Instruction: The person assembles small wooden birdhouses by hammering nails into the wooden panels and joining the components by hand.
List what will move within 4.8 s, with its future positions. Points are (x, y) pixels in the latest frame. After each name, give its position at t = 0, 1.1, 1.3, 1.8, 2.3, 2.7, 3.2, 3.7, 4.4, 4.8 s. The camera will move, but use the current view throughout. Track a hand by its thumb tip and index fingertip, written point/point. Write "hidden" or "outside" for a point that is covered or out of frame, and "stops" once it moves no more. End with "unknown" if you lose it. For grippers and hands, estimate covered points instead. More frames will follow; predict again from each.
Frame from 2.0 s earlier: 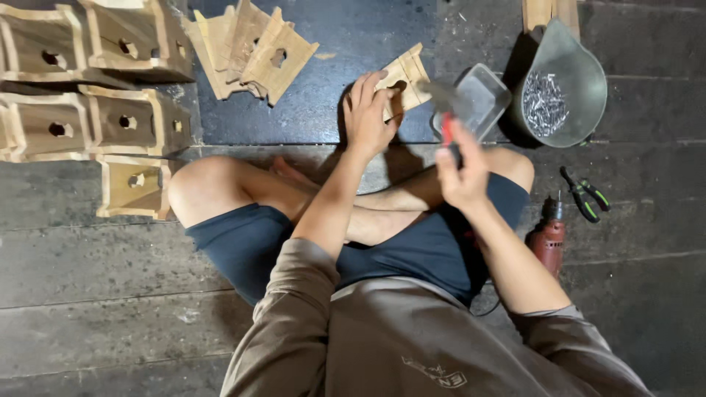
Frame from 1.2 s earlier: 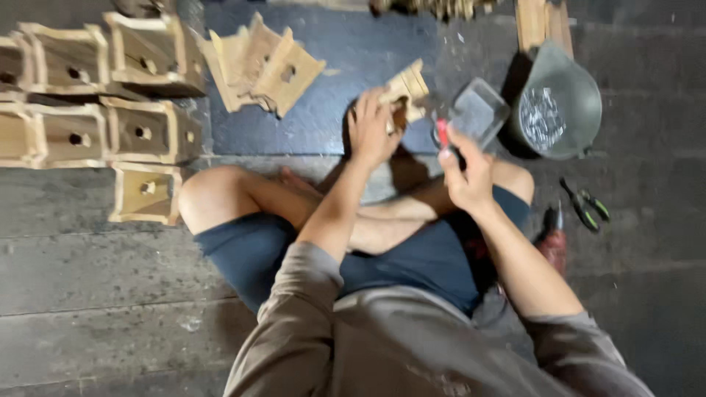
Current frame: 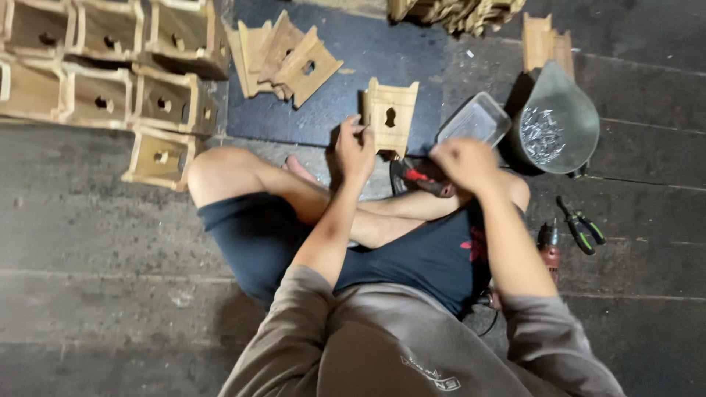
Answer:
left hand: (368, 130)/(358, 117) (379, 148)/(361, 131) (379, 148)/(361, 131) (378, 154)/(361, 135) stops
right hand: (431, 149)/(441, 156) (458, 120)/(462, 115) (463, 116)/(465, 109) (458, 116)/(455, 107) stops

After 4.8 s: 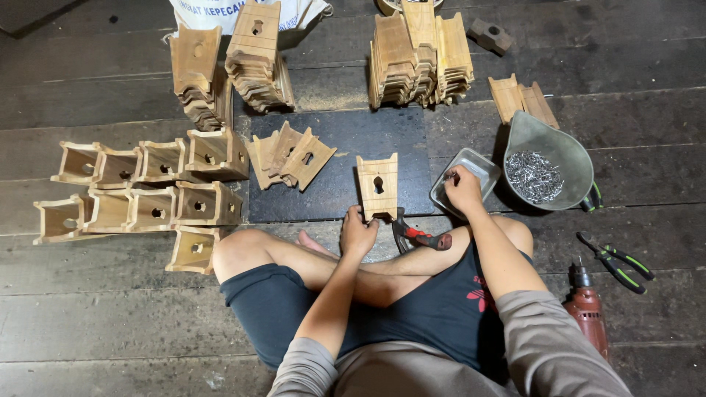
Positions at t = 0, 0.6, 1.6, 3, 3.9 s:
left hand: (375, 222)/(361, 210) (375, 222)/(360, 210) (376, 223)/(362, 210) (371, 201)/(375, 156) (362, 198)/(354, 178)
right hand: (450, 179)/(446, 173) (449, 179)/(446, 174) (446, 181)/(443, 175) (412, 185)/(411, 181) (377, 189)/(377, 189)

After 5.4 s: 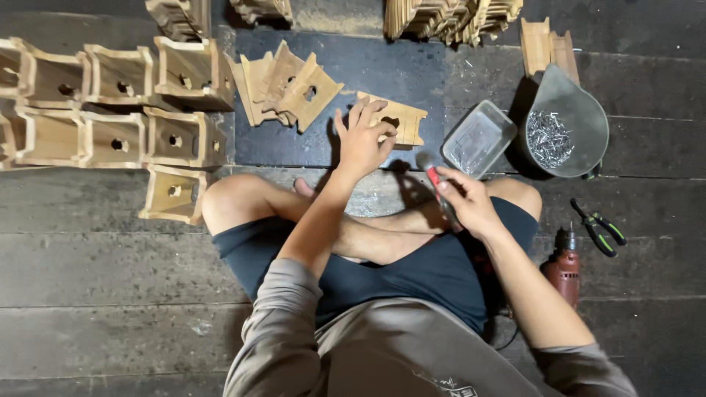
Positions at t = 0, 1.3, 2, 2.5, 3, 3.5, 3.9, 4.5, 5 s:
claw hammer with red and black handle: (435, 180) (432, 157) (421, 154) (452, 145) (431, 151) (420, 158) (443, 158) (420, 157) (425, 169)
assembled wooden birdhouse: (393, 120) (385, 119) (385, 119) (387, 124) (383, 124) (384, 120) (386, 124) (386, 120) (279, 139)
left hand: (392, 141)/(391, 136) (393, 147)/(387, 126) (393, 147)/(389, 127) (391, 148)/(387, 128) (391, 151)/(386, 130) (390, 148)/(385, 129) (390, 150)/(385, 130) (385, 143)/(385, 123) (282, 169)/(268, 155)
right hand: (440, 182)/(437, 167) (430, 170)/(439, 146) (420, 166)/(426, 148) (449, 161)/(460, 140) (430, 167)/(438, 147) (421, 171)/(426, 151) (443, 177)/(457, 152) (418, 167)/(422, 152) (421, 189)/(426, 168)

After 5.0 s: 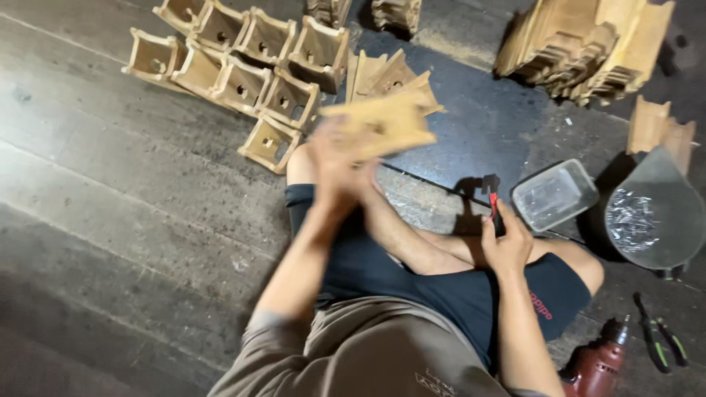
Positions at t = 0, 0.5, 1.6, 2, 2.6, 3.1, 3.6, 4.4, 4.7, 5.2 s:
claw hammer with red and black handle: (493, 203) (469, 186) (467, 174) (472, 188) stops
assembled wooden birdhouse: (377, 126) (195, 165) (219, 149) stops
plain notched wooden panel: hidden hidden hidden (652, 31) (652, 31) (653, 26) (620, 88) (523, 121) stops
plain notched wooden panel: hidden hidden hidden hidden hidden hidden (645, 86) (471, 147) (478, 149) (479, 145)
left hand: (373, 150)/(367, 134) (191, 146)/(183, 124) (286, 148)/(290, 142) (400, 6)/outside outside (463, 4)/outside (426, 131)/(427, 105) (406, 116)/(401, 86) (404, 114)/(400, 83) (410, 99)/(397, 76)
right hand: (485, 218)/(498, 200) (470, 209)/(474, 188) (468, 167)/(490, 145) (406, 107)/(423, 99) (664, 67)/outside (617, 68)/(657, 44) (608, 127)/(639, 107) (468, 182)/(484, 150) (482, 174)/(501, 134) outside

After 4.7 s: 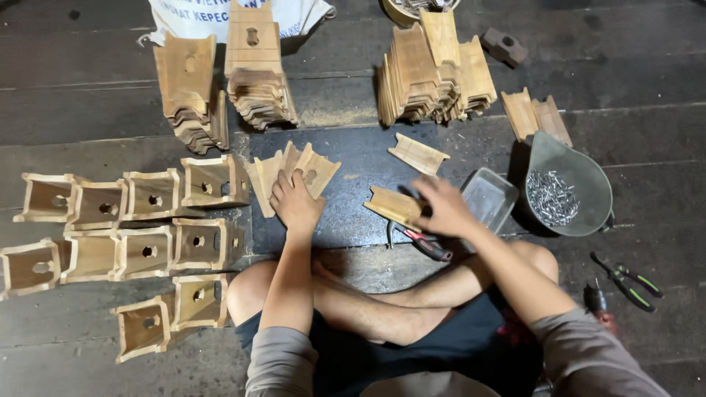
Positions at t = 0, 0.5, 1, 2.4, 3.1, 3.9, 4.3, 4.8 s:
wooden panel with keyhole opening: (312, 174) (312, 171) (313, 168) (302, 173) (383, 192) (394, 192) stops
left hand: (317, 199)/(299, 176) (315, 186)/(294, 173) (312, 188)/(297, 165) (310, 199)/(287, 174) (384, 219)/(376, 194) (380, 215)/(366, 208) (382, 218)/(366, 211) (404, 213)/(395, 212)
right hand: (411, 224)/(409, 184) (422, 10)/outside (432, 24)/(434, 13) (416, 215)/(408, 192) (409, 214)/(412, 181) (427, 207)/(426, 203) (428, 203)/(427, 200) (433, 206)/(429, 206)

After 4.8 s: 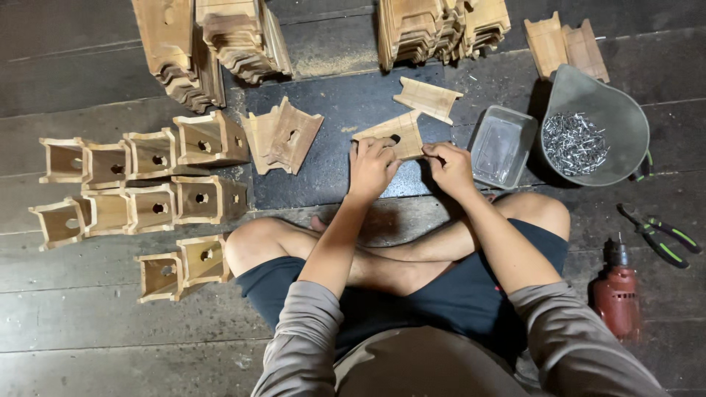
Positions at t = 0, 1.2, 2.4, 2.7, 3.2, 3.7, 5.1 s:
right hand: (429, 154)/(424, 154) (482, 158)/(478, 151) (497, 161)/(497, 154) (441, 139)/(444, 134) (422, 149)/(414, 147) (414, 141)/(410, 140) (418, 145)/(413, 146)

